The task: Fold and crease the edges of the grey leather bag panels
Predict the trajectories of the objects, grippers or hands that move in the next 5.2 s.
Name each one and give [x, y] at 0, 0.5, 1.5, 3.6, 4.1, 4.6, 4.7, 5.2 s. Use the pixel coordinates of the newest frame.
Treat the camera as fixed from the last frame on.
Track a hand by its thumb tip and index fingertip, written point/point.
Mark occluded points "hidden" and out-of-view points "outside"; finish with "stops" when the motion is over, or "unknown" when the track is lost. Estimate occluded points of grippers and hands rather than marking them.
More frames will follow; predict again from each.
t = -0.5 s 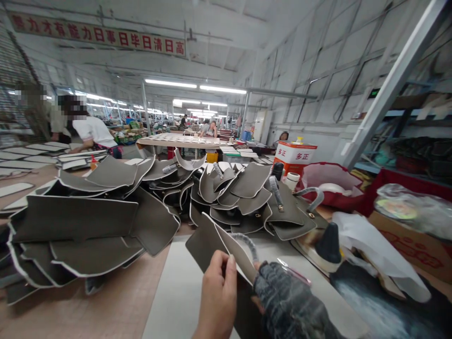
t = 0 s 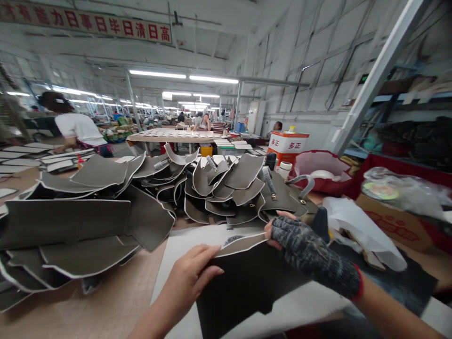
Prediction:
grey leather bag panel: [244, 281] [251, 282] [258, 284] hidden hidden hidden hidden hidden
grey leather bag panel: [244, 171] [244, 171] [244, 171] [241, 165] [234, 251] [230, 279] [231, 278] [231, 284]
left hand: [219, 267]/[222, 250] [222, 266]/[228, 263] [237, 257]/[238, 268] [244, 168]/[241, 170] unknown
right hand: [273, 236]/[266, 241] [270, 233]/[270, 238] [267, 245]/[268, 245] unknown

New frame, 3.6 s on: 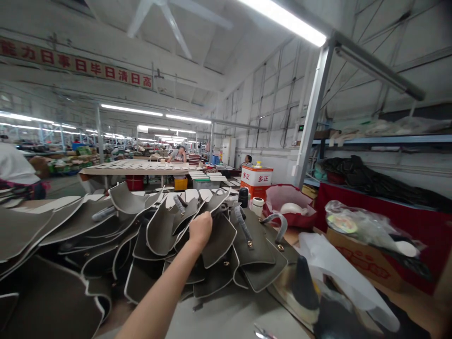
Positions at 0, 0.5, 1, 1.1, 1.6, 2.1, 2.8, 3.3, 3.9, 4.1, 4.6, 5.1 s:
grey leather bag panel: [210, 215] outside outside outside outside outside outside outside outside outside hidden hidden

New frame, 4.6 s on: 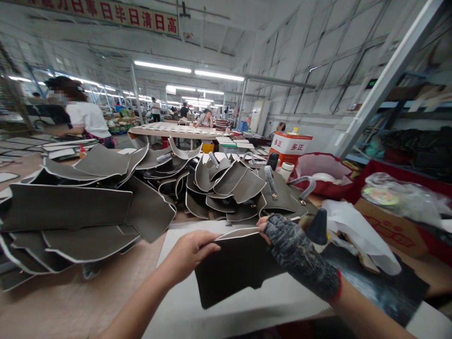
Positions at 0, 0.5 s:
grey leather bag panel: [237, 264] [243, 271]
left hand: [219, 247]/[224, 242] [234, 250]/[237, 259]

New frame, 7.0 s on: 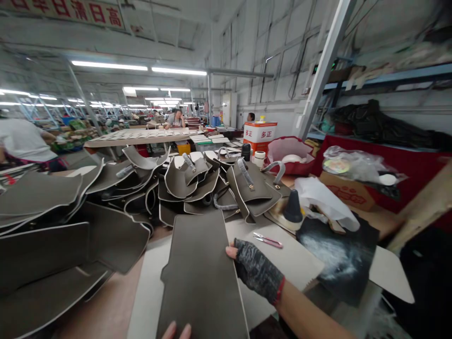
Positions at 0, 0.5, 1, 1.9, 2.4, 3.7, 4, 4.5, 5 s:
grey leather bag panel: hidden [198, 294] [194, 313] [197, 323] [201, 325] [199, 314] [195, 309] [161, 313] [192, 329]

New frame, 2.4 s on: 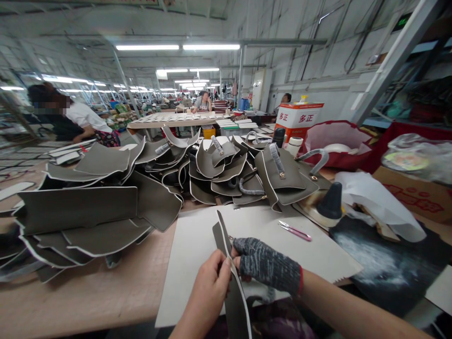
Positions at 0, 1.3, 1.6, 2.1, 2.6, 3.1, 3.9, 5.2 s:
grey leather bag panel: [232, 278] [232, 269] [227, 265] [201, 259] [228, 277] [218, 256] [208, 236] [237, 286]
left hand: [230, 258]/[227, 275] [222, 247]/[223, 262] [219, 246]/[221, 260] [222, 252]/[225, 270] [217, 255]/[218, 276] [218, 238]/[219, 254] [223, 238]/[229, 245] [221, 251]/[223, 263]
right hand: [236, 263]/[236, 265] [244, 245]/[243, 249] [247, 269]/[241, 262] [241, 249]/[228, 228] [223, 230]/[217, 220] [243, 263]/[234, 245] [247, 234]/[237, 224] [254, 255]/[237, 231]

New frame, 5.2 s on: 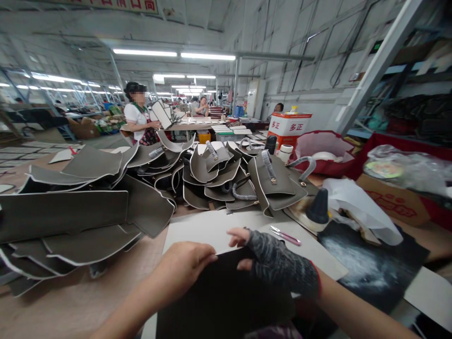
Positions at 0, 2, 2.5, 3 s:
grey leather bag panel with handle: [275, 183] hidden [283, 226] [220, 238]
left hand: [211, 256]/[213, 269] [235, 238]/[224, 214] unknown

